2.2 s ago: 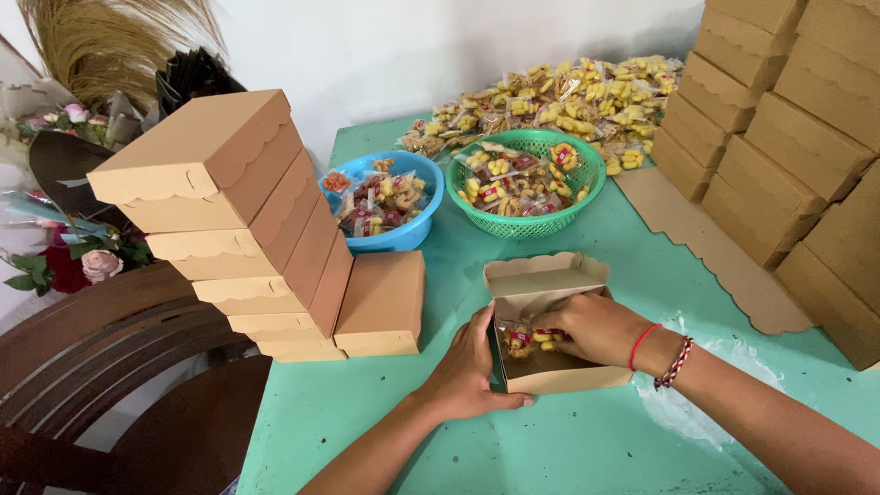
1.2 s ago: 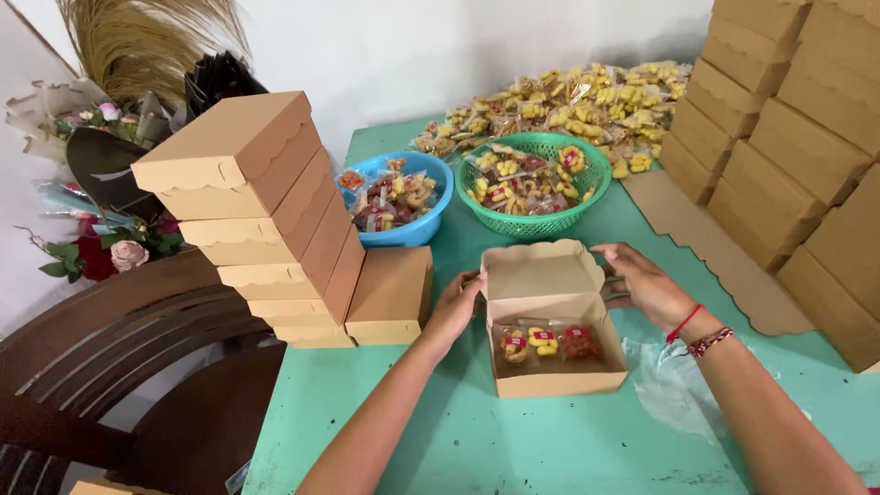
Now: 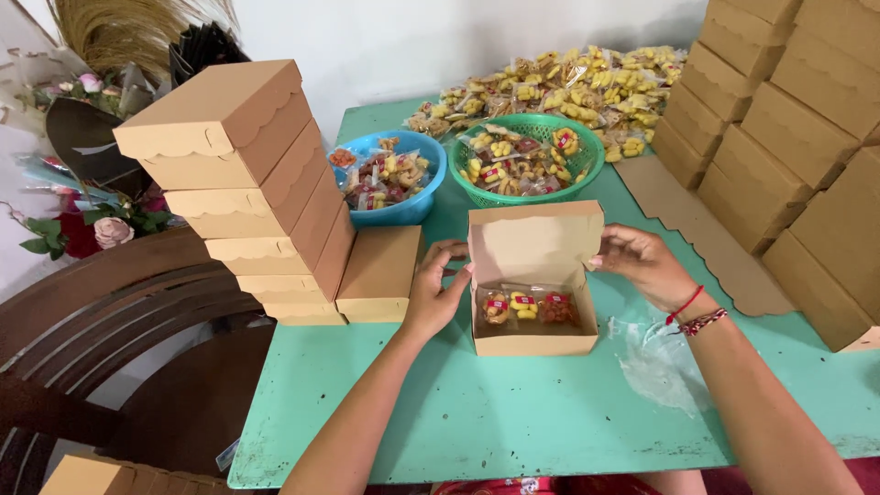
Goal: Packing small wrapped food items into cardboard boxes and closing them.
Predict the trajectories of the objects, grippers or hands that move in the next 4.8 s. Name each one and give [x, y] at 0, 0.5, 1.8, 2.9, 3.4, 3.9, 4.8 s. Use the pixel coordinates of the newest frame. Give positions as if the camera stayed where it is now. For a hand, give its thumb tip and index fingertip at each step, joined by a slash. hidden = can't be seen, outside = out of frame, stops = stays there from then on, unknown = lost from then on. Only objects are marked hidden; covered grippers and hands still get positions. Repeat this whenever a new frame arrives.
left hand: [470, 265]/[473, 252] [469, 266]/[474, 255] [462, 271]/[474, 247] [478, 277]/[473, 253] [470, 278]/[472, 251] [467, 268]/[473, 240] [466, 294]/[478, 237]
right hand: [590, 260]/[583, 238] [588, 263]/[582, 246] [588, 273]/[581, 245] [590, 249]/[587, 238] [588, 263]/[586, 244] [593, 262]/[577, 244] [584, 305]/[560, 248]

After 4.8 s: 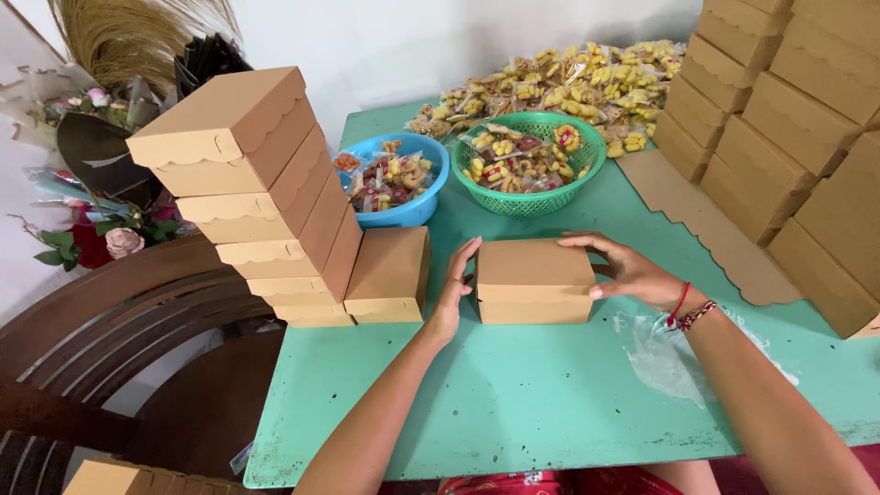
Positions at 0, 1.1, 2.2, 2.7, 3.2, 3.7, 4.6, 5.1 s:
left hand: [468, 293]/[478, 236] [475, 314]/[482, 242] [474, 302]/[473, 241] [477, 302]/[476, 241] [483, 308]/[496, 250] [483, 309]/[501, 259] [479, 306]/[501, 266] [495, 291]/[485, 246]
right hand: [585, 299]/[560, 244] [584, 292]/[558, 245] [590, 265]/[566, 236] [587, 276]/[563, 239] [588, 277]/[564, 240] [587, 285]/[564, 242] [588, 290]/[565, 239] [586, 295]/[568, 236]

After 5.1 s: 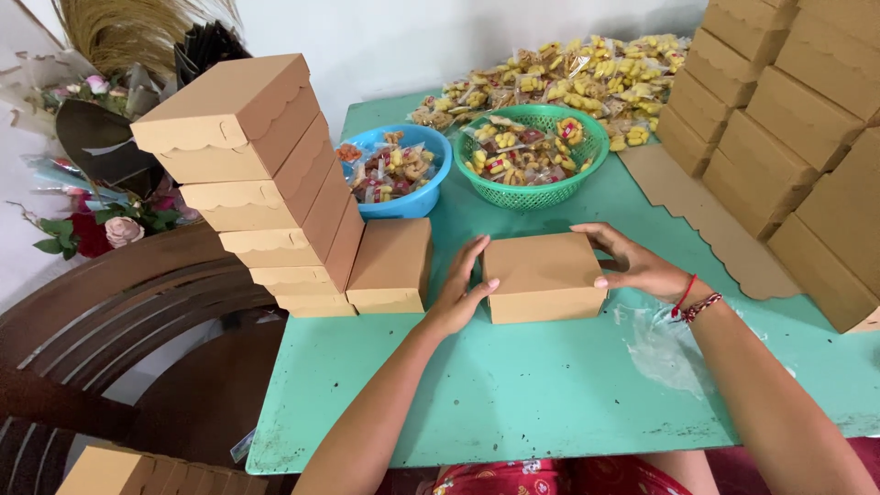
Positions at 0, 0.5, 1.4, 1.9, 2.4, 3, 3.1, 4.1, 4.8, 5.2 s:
left hand: [497, 283]/[487, 238] [503, 302]/[481, 237] [505, 310]/[486, 243] stops
right hand: [588, 287]/[571, 228] [594, 290]/[571, 228] [594, 298]/[571, 232] [595, 299]/[571, 232] [595, 301]/[571, 231] [594, 303]/[571, 230] [595, 303]/[571, 231] [594, 302]/[571, 231] [594, 303]/[571, 231] [599, 312]/[570, 231]

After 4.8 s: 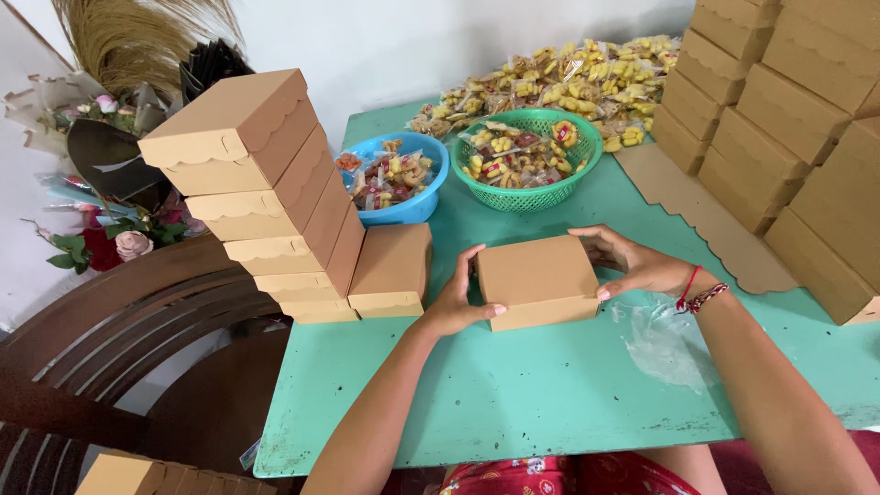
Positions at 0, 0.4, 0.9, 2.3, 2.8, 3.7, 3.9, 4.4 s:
brown cardboard box with scalloped lid: [538, 281] [539, 281] [544, 273] [485, 249] [387, 246] stops
left hand: [503, 315]/[484, 246] [504, 314]/[483, 245] [513, 333]/[478, 239] [505, 296]/[521, 275] [401, 283]/[395, 244] [417, 281]/[409, 238] [418, 283]/[408, 242] [418, 288]/[406, 245]
right hand: [592, 300]/[567, 231] [596, 310]/[567, 230] [600, 296]/[573, 218] [608, 250]/[567, 236] [603, 260]/[559, 250] [596, 270]/[555, 257] stops

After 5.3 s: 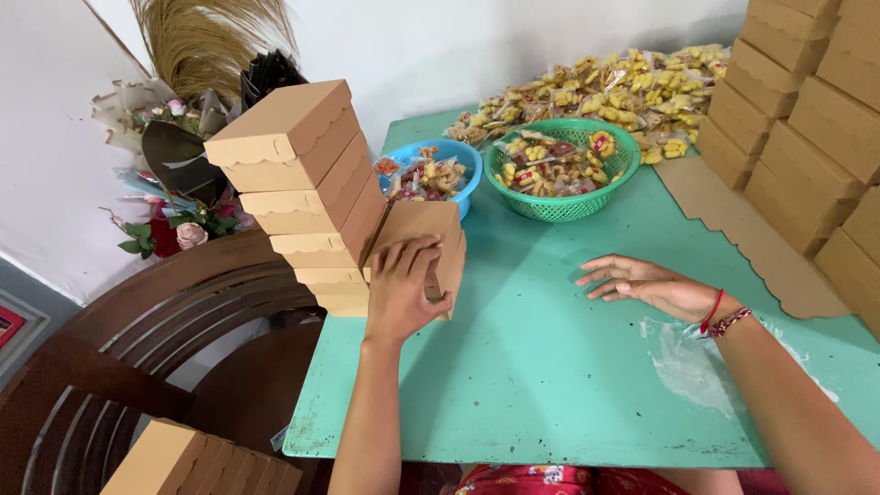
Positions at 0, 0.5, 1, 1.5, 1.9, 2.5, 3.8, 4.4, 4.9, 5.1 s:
left hand: [445, 294]/[440, 254] [446, 295]/[441, 255] [450, 295]/[444, 255] [451, 295]/[444, 256] [454, 292]/[444, 248] [453, 293]/[442, 244] [444, 284]/[436, 239] [502, 295]/[496, 259] [555, 360]/[561, 319] [556, 356]/[560, 316]
right hand: [617, 286]/[580, 268] [617, 286]/[581, 269] [618, 287]/[583, 270] [534, 324]/[530, 255] [443, 309]/[485, 212] [451, 311]/[464, 216] [448, 315]/[456, 241] [542, 274]/[542, 247] [875, 267]/[878, 261] outside

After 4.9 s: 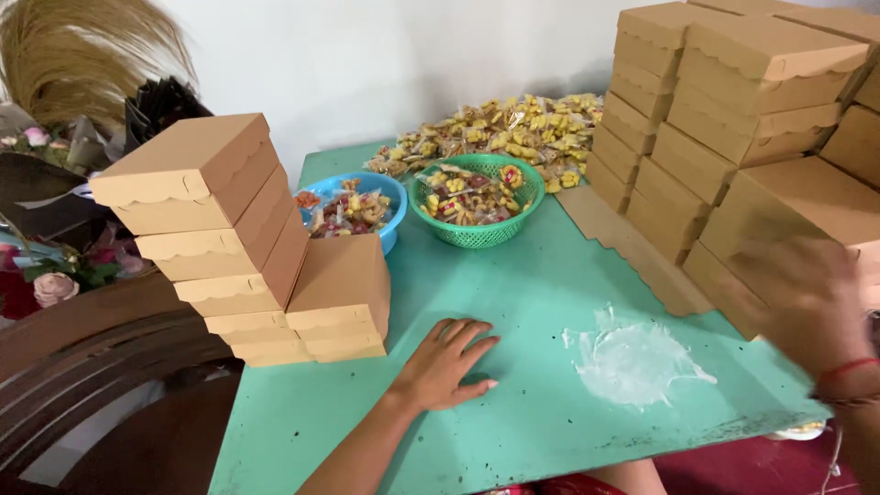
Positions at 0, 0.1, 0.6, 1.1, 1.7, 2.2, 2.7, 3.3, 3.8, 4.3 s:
brown cardboard box with scalloped lid: [804, 217] [804, 217] [792, 226] [739, 242] [496, 310] [515, 329] [534, 322] [540, 327] [538, 333] [531, 314]
left hand: [495, 382]/[496, 341] [495, 378]/[495, 339] [505, 363]/[503, 331] [503, 355]/[498, 311] [462, 340]/[458, 283] [474, 349]/[463, 289] [484, 364]/[474, 291] [498, 404]/[471, 291] [496, 397]/[471, 290] [497, 368]/[470, 283]
right hand: [727, 271]/[729, 266] [805, 254]/[803, 241] [813, 261]/[826, 226] [772, 296]/[797, 268] [548, 344]/[546, 314] [560, 337]/[556, 303] [593, 255]/[584, 241] [571, 247]/[570, 261] [553, 286]/[550, 296] [588, 239]/[575, 240]

